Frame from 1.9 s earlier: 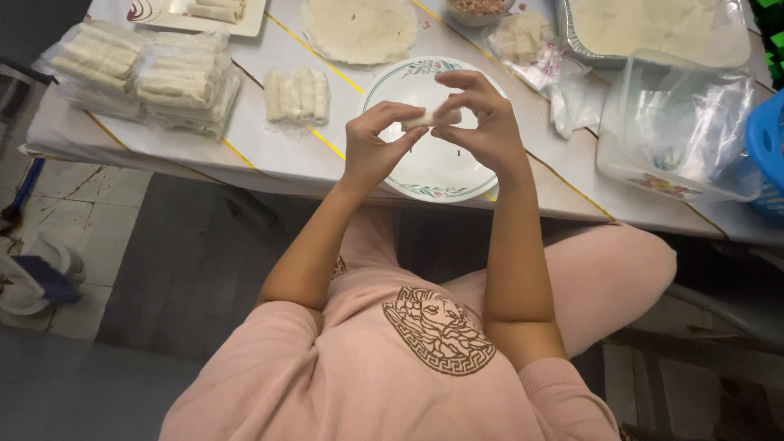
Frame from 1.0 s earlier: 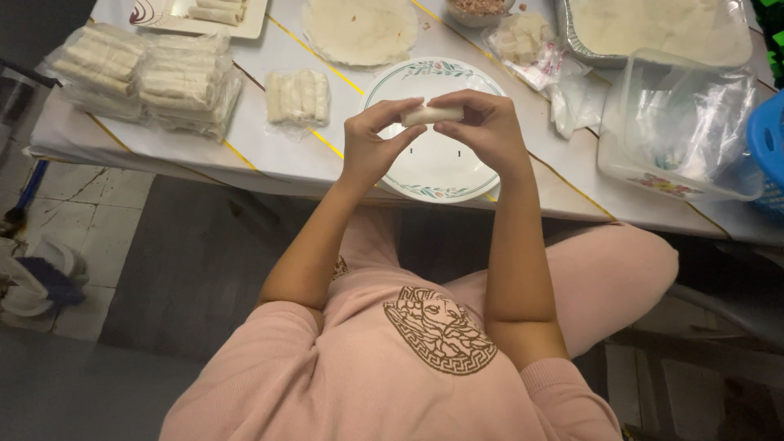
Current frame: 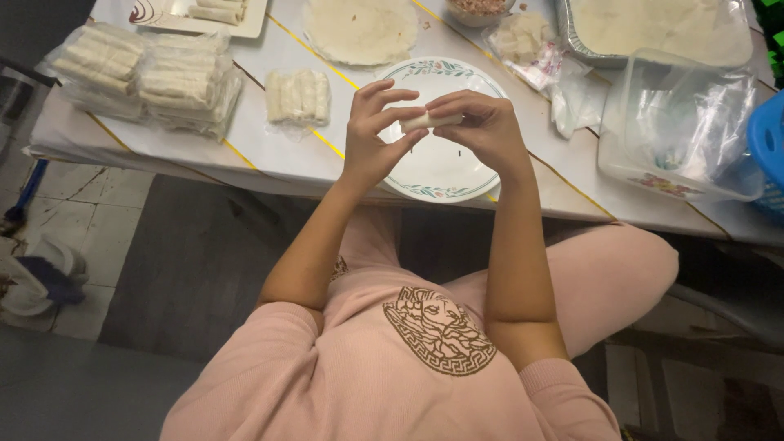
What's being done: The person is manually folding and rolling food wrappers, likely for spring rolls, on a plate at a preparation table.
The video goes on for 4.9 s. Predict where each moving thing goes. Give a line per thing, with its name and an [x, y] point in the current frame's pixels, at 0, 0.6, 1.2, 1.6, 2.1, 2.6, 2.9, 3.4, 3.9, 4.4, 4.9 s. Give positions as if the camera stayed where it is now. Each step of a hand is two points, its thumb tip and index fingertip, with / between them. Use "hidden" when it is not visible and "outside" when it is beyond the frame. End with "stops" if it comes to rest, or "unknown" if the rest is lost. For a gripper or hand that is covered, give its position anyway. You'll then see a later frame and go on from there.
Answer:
left hand: [426, 127]/[423, 115] [425, 127]/[418, 115] [425, 131]/[422, 113] [426, 130]/[423, 114] [429, 128]/[417, 99] [427, 128]/[420, 114] [428, 128]/[417, 112] [427, 128]/[420, 116] [426, 125]/[416, 107] [424, 125]/[416, 112] [421, 126]/[418, 106]

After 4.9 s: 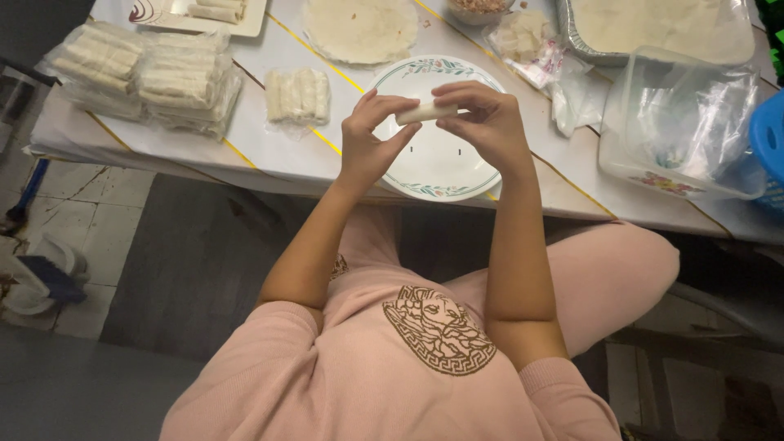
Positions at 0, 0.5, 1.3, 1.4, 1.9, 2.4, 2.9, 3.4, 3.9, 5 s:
left hand: [421, 123]/[417, 103] [421, 125]/[415, 105] [423, 126]/[416, 103] [422, 126]/[416, 102] [421, 128]/[403, 78] [426, 127]/[420, 111] [429, 132]/[422, 103] [426, 127]/[419, 110] [425, 128]/[420, 108] [420, 122]/[413, 110]

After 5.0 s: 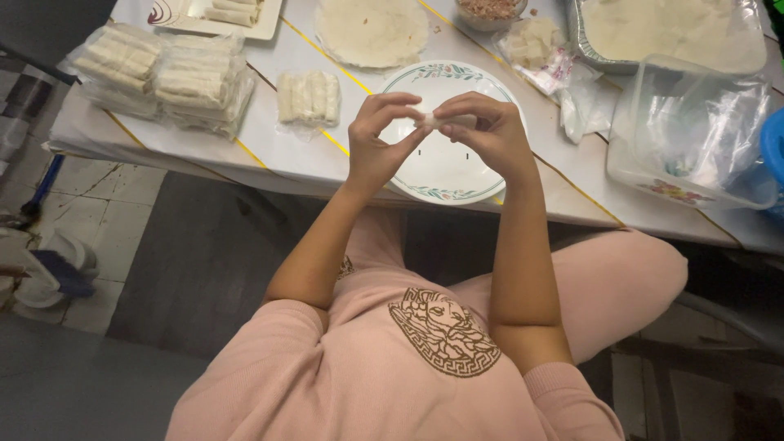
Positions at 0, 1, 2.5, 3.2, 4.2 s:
left hand: [430, 124]/[424, 112] [434, 134]/[424, 95] [405, 107]/[422, 105] [421, 135]/[426, 123] [419, 129]/[425, 120]
right hand: [438, 128]/[434, 112] [447, 118]/[441, 96] [443, 131]/[440, 117] [443, 137]/[439, 122] [434, 139]/[430, 123]

